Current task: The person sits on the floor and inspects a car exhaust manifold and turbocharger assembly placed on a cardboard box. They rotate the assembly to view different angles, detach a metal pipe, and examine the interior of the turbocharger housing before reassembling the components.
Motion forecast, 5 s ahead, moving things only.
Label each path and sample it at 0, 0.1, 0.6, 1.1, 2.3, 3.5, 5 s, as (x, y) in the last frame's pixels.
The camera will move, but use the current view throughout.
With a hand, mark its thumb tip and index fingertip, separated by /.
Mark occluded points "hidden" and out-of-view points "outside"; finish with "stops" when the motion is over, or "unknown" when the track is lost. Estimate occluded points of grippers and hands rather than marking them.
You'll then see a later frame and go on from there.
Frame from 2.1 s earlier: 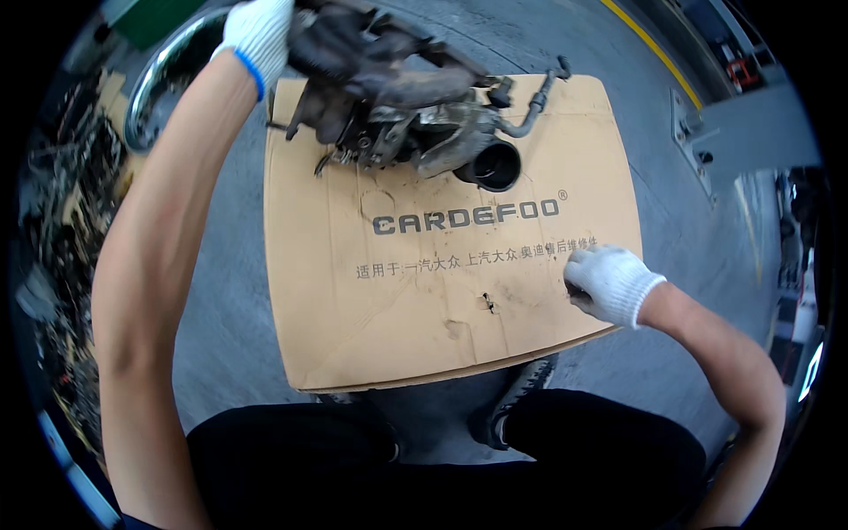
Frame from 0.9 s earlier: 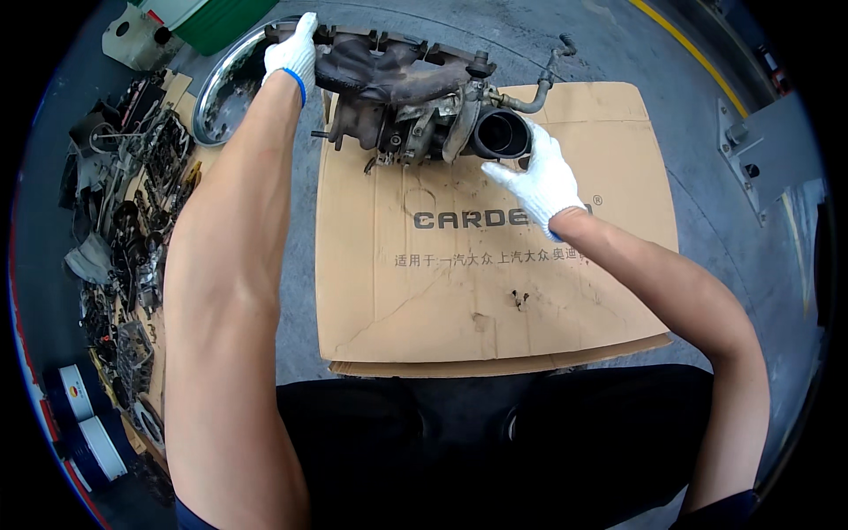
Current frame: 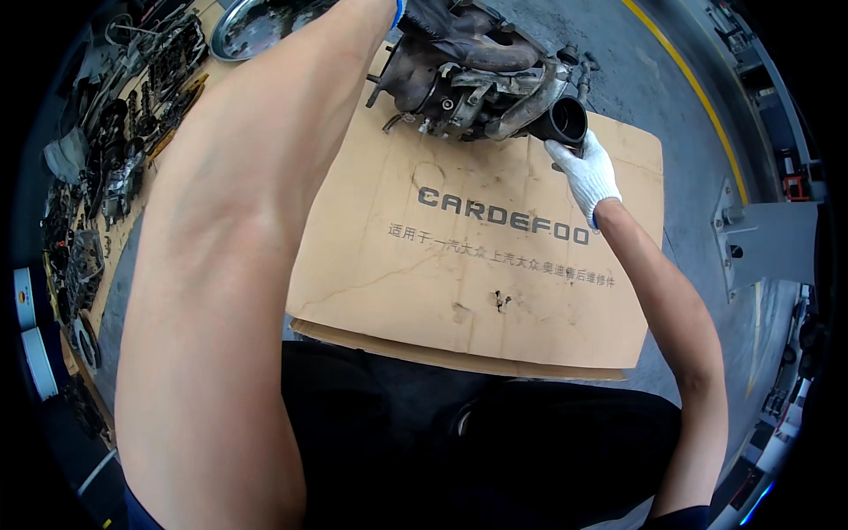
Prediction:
turbocharger and exhaust manifold assembly: (474, 70) (467, 70) (461, 71) stops
curved metal pipe with heat sleeve: (535, 103) (529, 101) (525, 99) (522, 99) stops
right hand: (546, 140)/(557, 132) (541, 144)/(554, 138) (535, 135)/(552, 126) stops

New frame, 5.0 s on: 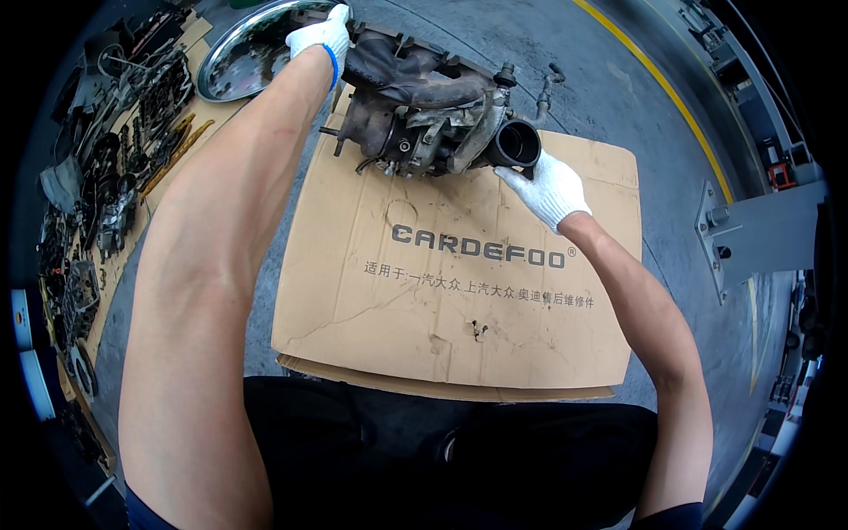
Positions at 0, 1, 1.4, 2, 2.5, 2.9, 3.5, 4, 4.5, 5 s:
curved metal pipe with heat sleeve: (484, 132) (484, 131) (485, 132) (482, 131) (500, 132) (489, 136) (496, 182) (467, 193) (473, 185) (490, 183)
left hand: (341, 5)/(322, 25) (342, 6)/(319, 27) (343, 6)/(325, 26) outside/(351, 21) outside/(325, 24) outside/(313, 24) outside/(318, 27) (342, 11)/(304, 42) outside/(312, 21) outside/(324, 21)
right hand: (498, 170)/(517, 163) (497, 170)/(517, 162) (499, 172)/(516, 160) (496, 170)/(516, 159) (528, 159)/(549, 136) (488, 122)/(518, 86) (500, 197)/(523, 158) (472, 232)/(475, 190) (465, 205)/(457, 176) (470, 194)/(473, 175)

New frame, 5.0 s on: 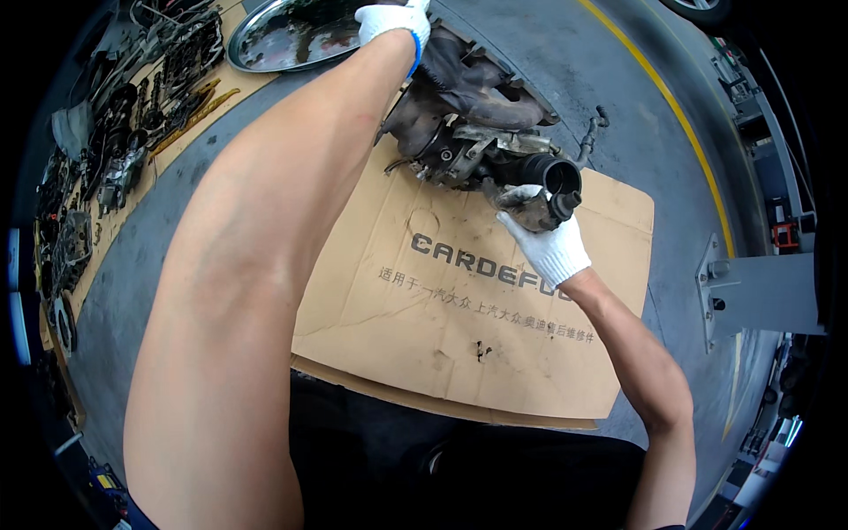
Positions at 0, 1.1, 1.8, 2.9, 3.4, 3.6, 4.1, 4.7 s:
curved metal pipe with heat sleeve: (522, 209) (541, 169) (541, 163) (538, 167) (533, 167) (537, 161) stops
left hand: outside/(378, 9) outside/(385, 1) outside/(381, 6) outside outside stops
right hand: (501, 217)/(507, 198) (549, 203)/(576, 168) (531, 177)/(550, 147) (573, 191)/(583, 170) (570, 189)/(580, 163) (555, 181)/(568, 154) (537, 173)/(551, 151) (539, 169)/(555, 150)

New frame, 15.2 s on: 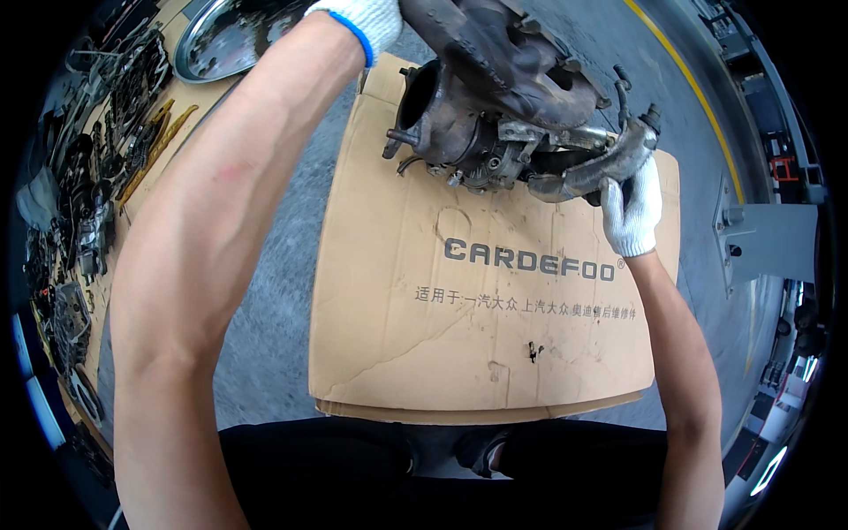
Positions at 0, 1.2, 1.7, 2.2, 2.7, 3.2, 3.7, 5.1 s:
turbocharger and exhaust manifold assembly: (517, 113) (506, 110) (509, 109) (509, 108) (508, 109) (505, 108) (498, 112) (453, 117)
curved metal pipe with heat sleeve: (603, 170) (596, 160) (598, 151) (598, 150) (598, 149) (597, 149) (591, 153) (540, 152)
right hand: (606, 179)/(617, 151) (600, 167)/(613, 137) (597, 157)/(610, 131) (598, 155)/(609, 130) (598, 154)/(608, 131) (597, 154)/(608, 129) (590, 159)/(605, 136) (615, 320)/(631, 250)

